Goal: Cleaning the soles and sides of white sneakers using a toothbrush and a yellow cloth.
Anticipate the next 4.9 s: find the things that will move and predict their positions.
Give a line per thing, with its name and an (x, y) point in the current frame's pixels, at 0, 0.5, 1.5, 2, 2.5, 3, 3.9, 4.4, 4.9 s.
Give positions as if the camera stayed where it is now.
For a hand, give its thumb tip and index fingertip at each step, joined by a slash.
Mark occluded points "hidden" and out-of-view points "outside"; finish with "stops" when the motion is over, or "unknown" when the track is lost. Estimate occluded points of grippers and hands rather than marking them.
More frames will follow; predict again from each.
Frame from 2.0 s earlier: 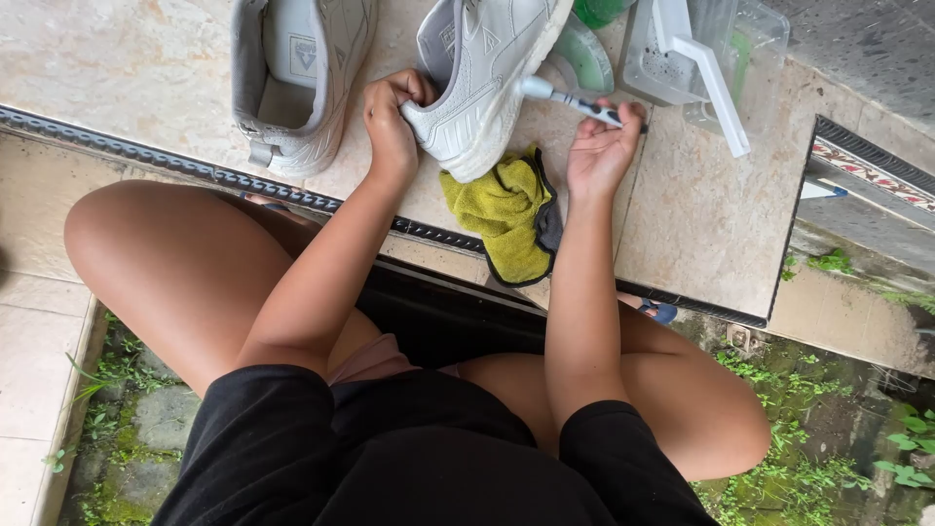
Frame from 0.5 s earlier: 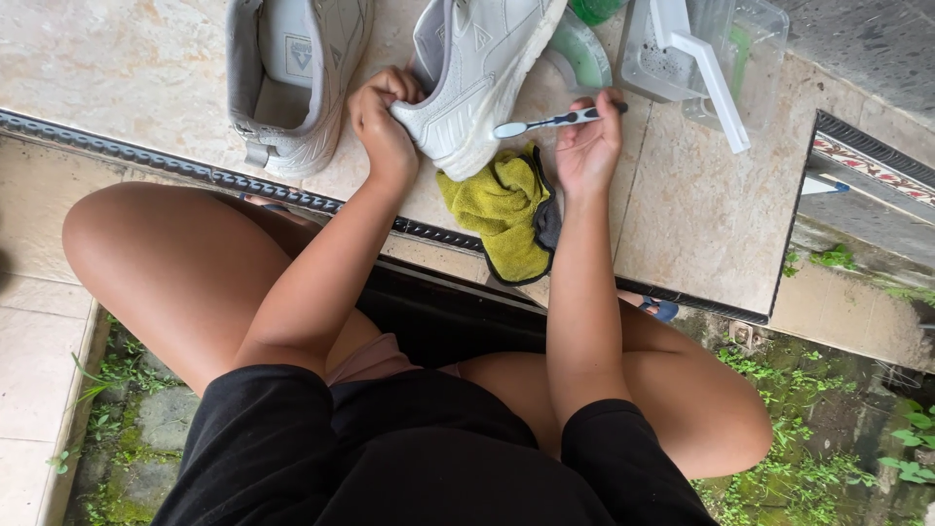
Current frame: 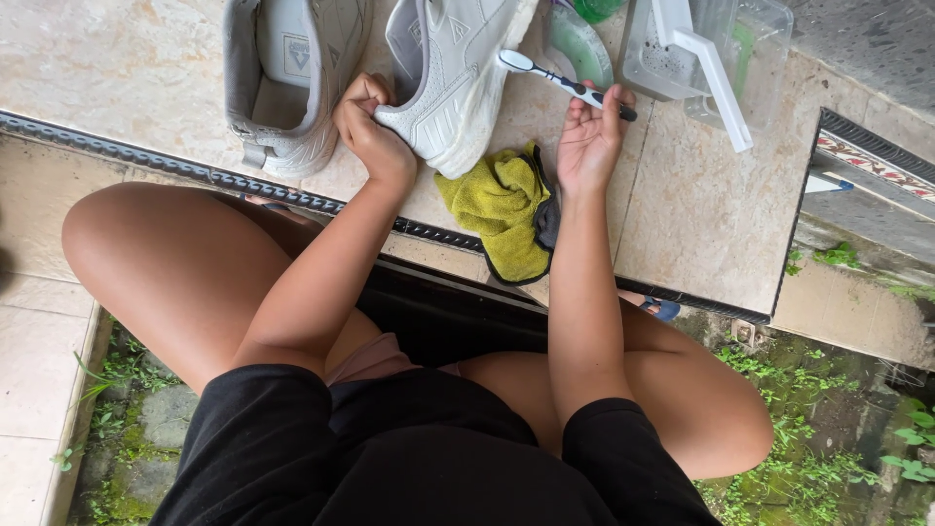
white, blue and black toothbrush: (567, 85) (568, 87) (552, 109) (573, 95) (572, 116) (575, 99) (563, 100) (564, 114) (561, 122)
white sneaker: (457, 70) (468, 69) (487, 66) stops
left hand: (370, 99)/(379, 119) (396, 68)/(394, 99) (446, 81)/(458, 84) (448, 80)/(435, 122) (447, 80)/(425, 122) (447, 77)/(433, 113) (440, 76)/(414, 112) stops

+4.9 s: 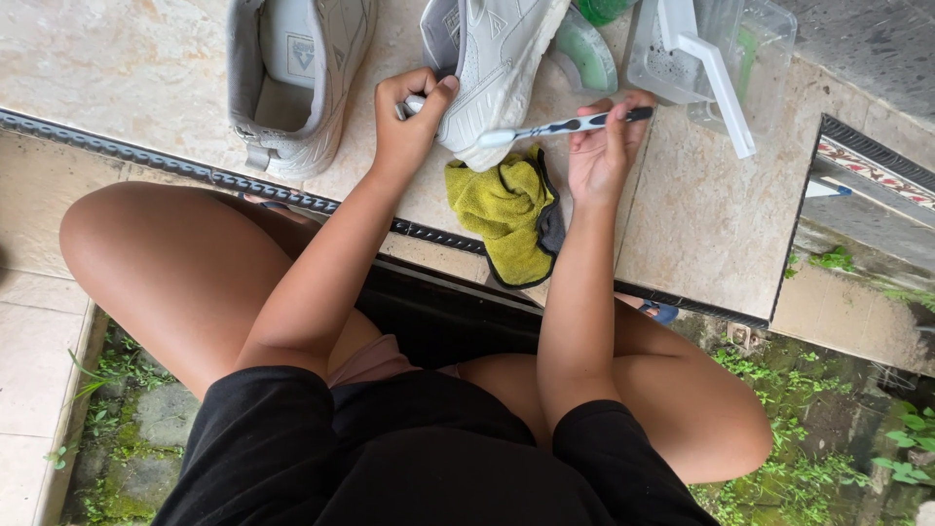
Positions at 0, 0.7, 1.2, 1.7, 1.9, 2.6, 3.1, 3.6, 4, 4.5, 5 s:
white, blue and black toothbrush: (567, 126) (564, 123) (572, 115) (545, 132) (566, 110) (577, 116) (586, 110) (591, 108) (588, 110) (591, 108) (588, 118)
right hand: (613, 107)/(625, 103) (611, 105)/(620, 99) (626, 105)/(635, 99) (597, 100)/(598, 102) (619, 99)/(614, 101) (624, 106)/(610, 116) (639, 108)/(633, 114) (641, 111)/(643, 113) (644, 109)/(641, 106) (646, 111)/(642, 112) (647, 120)/(649, 122)

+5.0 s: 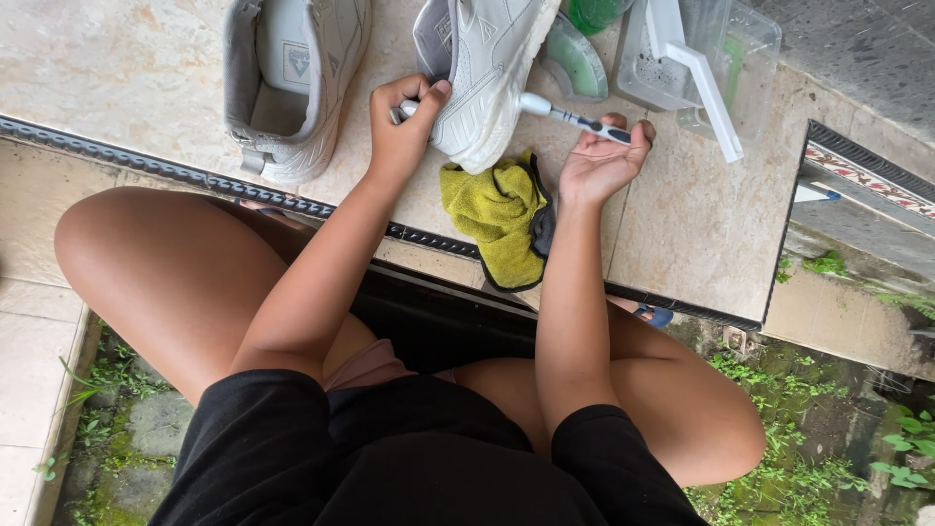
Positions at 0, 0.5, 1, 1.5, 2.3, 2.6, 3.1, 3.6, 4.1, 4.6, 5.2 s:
white, blue and black toothbrush: (580, 123) (577, 130) (570, 137) (568, 126) (565, 126) (561, 118) (561, 120) (569, 106) (581, 97) stops
right hand: (638, 124)/(640, 126) (633, 121)/(634, 124) (624, 120)/(630, 114) (623, 114)/(629, 110) (618, 109)/(620, 111) (611, 107)/(610, 109) (611, 106)/(605, 112) (612, 108)/(603, 112) (635, 112)/(624, 108) stops

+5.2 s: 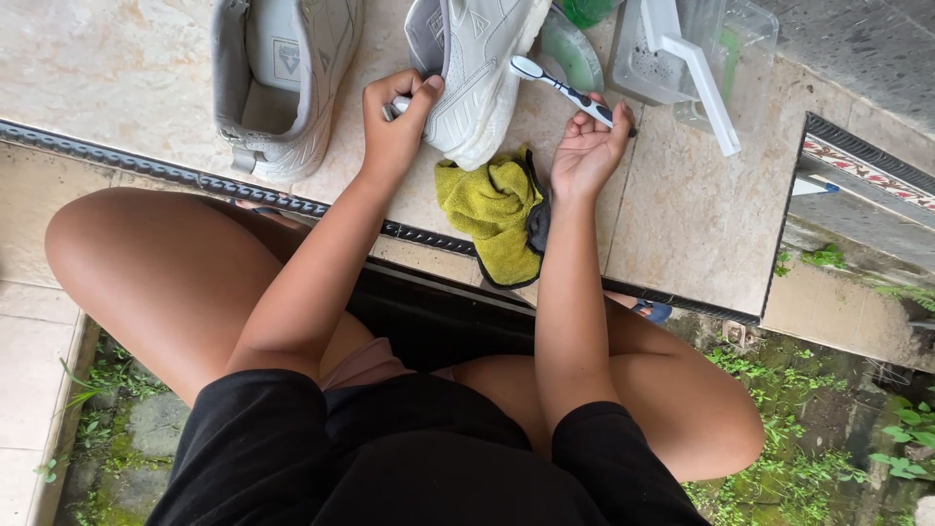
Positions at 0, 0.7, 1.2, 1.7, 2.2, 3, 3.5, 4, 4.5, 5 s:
white, blue and black toothbrush: (573, 95) (573, 99) (562, 116) (560, 112) (571, 98) (549, 122) (565, 114) (548, 133) (685, 124) (681, 105)
white sneaker: (475, 63) (479, 51) stops
right hand: (623, 105)/(617, 104) (616, 100)/(616, 116) (602, 100)/(610, 111) (605, 97)/(604, 105) (622, 100)/(625, 108) (606, 97)/(609, 101) (614, 102)/(620, 97) (599, 105)/(610, 103) (698, 161)/(698, 164) (680, 125)/(727, 128)

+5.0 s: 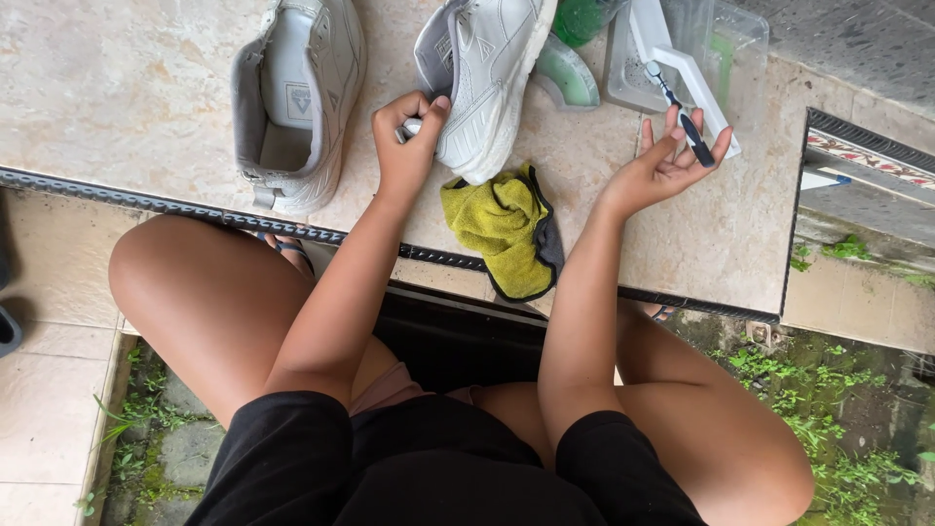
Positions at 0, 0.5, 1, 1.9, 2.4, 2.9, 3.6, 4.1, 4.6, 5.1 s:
white, blue and black toothbrush: (679, 114) (671, 100) (682, 93) (628, 114) (630, 112) (630, 114) (627, 115) (628, 116) (620, 120) (616, 116)
right hand: (680, 133)/(727, 133) (676, 118)/(686, 104) (702, 95)/(698, 93) (654, 130)/(670, 134) (653, 130)/(672, 133) (654, 132)/(670, 135) (653, 127)/(666, 135) (654, 128)/(670, 136) (650, 126)/(662, 136) (641, 125)/(653, 134)

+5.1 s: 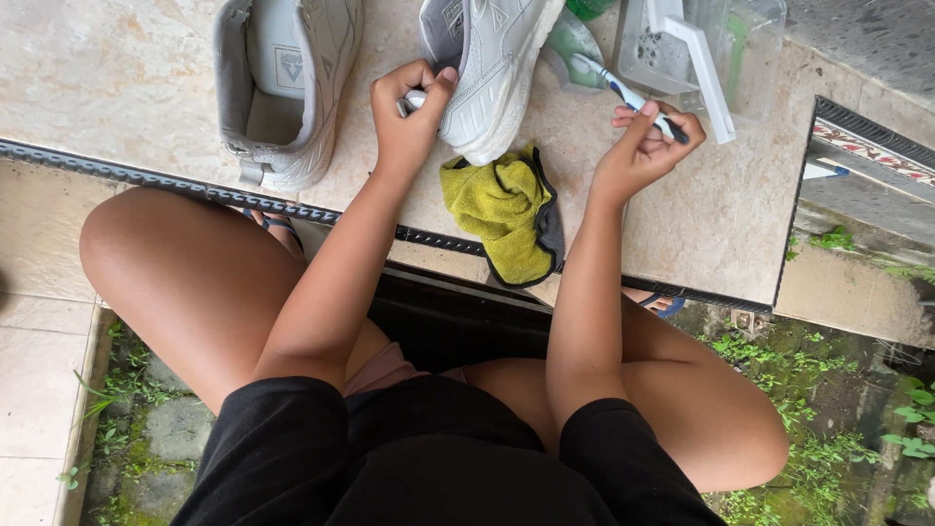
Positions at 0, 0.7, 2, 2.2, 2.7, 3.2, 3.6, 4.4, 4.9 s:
white, blue and black toothbrush: (630, 96) (633, 106) (607, 115) (608, 114) (599, 109) (596, 109) (589, 107) (579, 100) (579, 99)
white sneaker: (489, 58) (489, 60) (487, 76) (488, 73) (485, 65) (479, 62) stops
left hand: (449, 70)/(421, 109) (449, 71)/(421, 110) (451, 73)/(424, 109) (462, 81)/(444, 89) (488, 105)/(492, 112) (500, 97)/(489, 97) (487, 88)/(480, 97) (480, 86)/(478, 94) (471, 87)/(479, 89)
right hand: (655, 107)/(667, 117) (677, 116)/(685, 124) (671, 111)/(676, 114) (672, 111)/(677, 115) (660, 106)/(665, 115) (656, 104)/(662, 116) (647, 103)/(656, 115) (640, 102)/(649, 107) (640, 100)/(648, 107)

